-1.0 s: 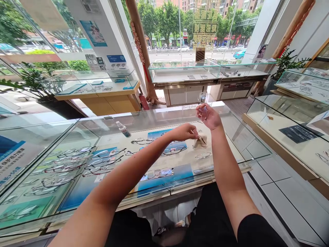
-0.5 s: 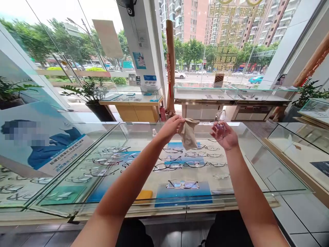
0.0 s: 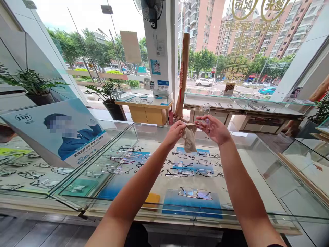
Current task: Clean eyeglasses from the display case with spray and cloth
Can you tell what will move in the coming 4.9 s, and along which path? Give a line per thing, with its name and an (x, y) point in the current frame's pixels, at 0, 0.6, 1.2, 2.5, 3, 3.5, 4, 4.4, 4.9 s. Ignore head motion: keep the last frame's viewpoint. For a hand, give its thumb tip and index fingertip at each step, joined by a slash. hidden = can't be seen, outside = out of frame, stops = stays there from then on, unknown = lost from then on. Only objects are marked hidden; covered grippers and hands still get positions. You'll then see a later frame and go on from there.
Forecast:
thin-framed eyeglasses: (205, 117) (205, 118) (199, 122) (197, 122) (195, 123) (195, 125) stops
beige cleaning cloth: (189, 137) (200, 146) (188, 125) (191, 123) (191, 123) (196, 117) (195, 119) (194, 116) (195, 116)
left hand: (188, 125)/(183, 128) (201, 131)/(199, 138) (188, 118)/(182, 120) (193, 114)/(189, 119) (193, 116)/(193, 129) (194, 115)/(192, 121) (189, 111)/(190, 120) (194, 117)/(193, 117) (195, 119)/(195, 117)
right hand: (208, 115)/(203, 120) (210, 116)/(205, 123) (201, 120)/(195, 126) (194, 124)/(191, 132) (194, 124)/(192, 133) (194, 121)/(192, 130) (191, 124)/(190, 132) (193, 122)/(191, 130) (194, 121)/(193, 129)

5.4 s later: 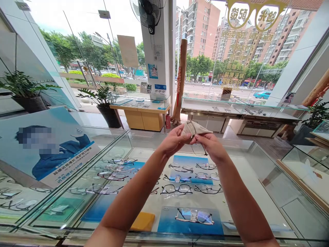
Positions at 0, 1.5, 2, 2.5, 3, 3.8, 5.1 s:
thin-framed eyeglasses: (196, 141) (203, 137) (206, 130) (200, 129) (199, 129) (199, 129) (202, 128)
beige cleaning cloth: (194, 129) (190, 131) (200, 147) (197, 146) (197, 144) (194, 140) (199, 140)
left hand: (193, 133)/(193, 130) (180, 119)/(187, 122) (198, 133)/(204, 141) (198, 133)/(204, 133) (198, 133)/(200, 132) (194, 131)/(198, 134) (202, 138)/(205, 133)
right hand: (194, 135)/(191, 143) (208, 132)/(202, 135) (205, 129)/(199, 131) (199, 131)/(192, 131) (199, 130)/(189, 128) (199, 130)/(191, 128) (204, 128)/(201, 129)

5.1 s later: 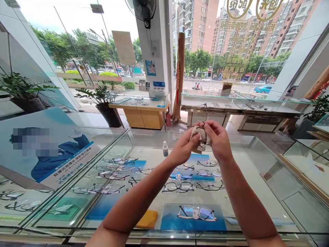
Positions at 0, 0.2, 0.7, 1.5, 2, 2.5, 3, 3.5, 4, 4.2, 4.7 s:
thin-framed eyeglasses: (202, 125) (202, 123) (197, 120) (198, 126) (200, 125) (201, 124) (201, 123) (210, 122) (211, 125) (210, 122) (215, 122)
beige cleaning cloth: (199, 138) (197, 136) (195, 138) (196, 140) (195, 142) (195, 140) (195, 140) (194, 136) (194, 133) (200, 129) (199, 141)
left hand: (202, 135)/(206, 130) (202, 137)/(202, 127) (194, 132)/(197, 124) (202, 135)/(204, 133) (200, 133)/(200, 137) (197, 129)/(200, 133) (201, 135)/(200, 137) (192, 124)/(195, 130) (192, 125)/(194, 131) (202, 133)/(202, 141) (197, 131)/(194, 140)
right hand: (204, 125)/(201, 126) (202, 125)/(200, 127) (201, 128)/(194, 126) (200, 127)/(195, 130) (200, 126)/(195, 129) (199, 127)/(198, 131) (199, 126)/(197, 130) (212, 119)/(210, 123) (212, 120)/(209, 124) (207, 122)/(206, 126) (214, 118)/(212, 123)

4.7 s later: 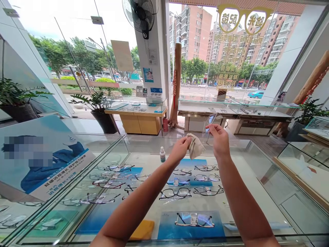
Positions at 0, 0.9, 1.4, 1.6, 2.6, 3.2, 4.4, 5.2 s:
thin-framed eyeglasses: (210, 128) (198, 139) (200, 143) (196, 139) (185, 125) (185, 124) (187, 124) (189, 123)
beige cleaning cloth: (195, 146) (184, 154) stops
left hand: (193, 136)/(191, 145) (196, 148)/(190, 121) (198, 150)/(191, 132) (194, 145)/(186, 127) (179, 131)/(166, 118) (180, 131)/(162, 117) (184, 133)/(167, 120) (184, 131)/(169, 118)
right hand: (209, 124)/(208, 128) (203, 137)/(204, 144) (204, 139)/(205, 147) (211, 128)/(206, 137) (203, 134)/(211, 122) (201, 135)/(208, 123) (202, 133)/(209, 119) (202, 133)/(210, 121)

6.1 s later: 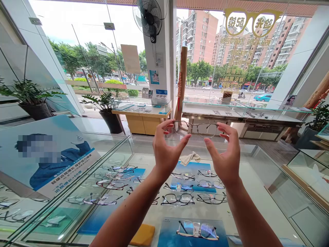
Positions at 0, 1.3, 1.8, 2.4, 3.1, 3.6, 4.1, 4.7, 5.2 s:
thin-framed eyeglasses: (195, 128) (195, 128) (196, 127) (196, 130) (196, 131) (196, 132) (195, 145) outside (95, 208)
left hand: (190, 135)/(174, 121) (189, 135)/(172, 121) (191, 137)/(172, 123) (193, 138)/(175, 121) (191, 137)/(176, 120) (192, 136)/(179, 120) (184, 150)/(182, 134) outside (90, 210)/(91, 217)
right hand: (208, 139)/(218, 125) (211, 139)/(219, 123) (220, 133)/(220, 126) (220, 132)/(219, 128) (218, 131)/(215, 129) (217, 131)/(213, 129) (212, 143)/(205, 140) outside (149, 181)/(153, 180)

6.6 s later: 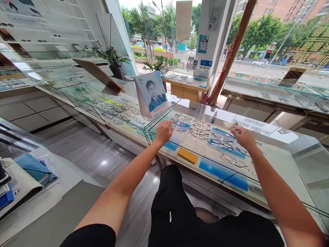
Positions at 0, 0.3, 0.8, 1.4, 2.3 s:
thin-framed eyeglasses: (176, 123) (179, 123) (179, 122) (236, 119) (240, 121)
left hand: (172, 127)/(173, 124) (176, 129)/(177, 128) (176, 126)/(175, 127) (238, 116)/(232, 120) (241, 121)/(237, 123)
right hand: (230, 129)/(231, 134) (264, 154)/(260, 164) (296, 185)/(288, 197) (257, 134)/(252, 145) (242, 123)/(241, 126)

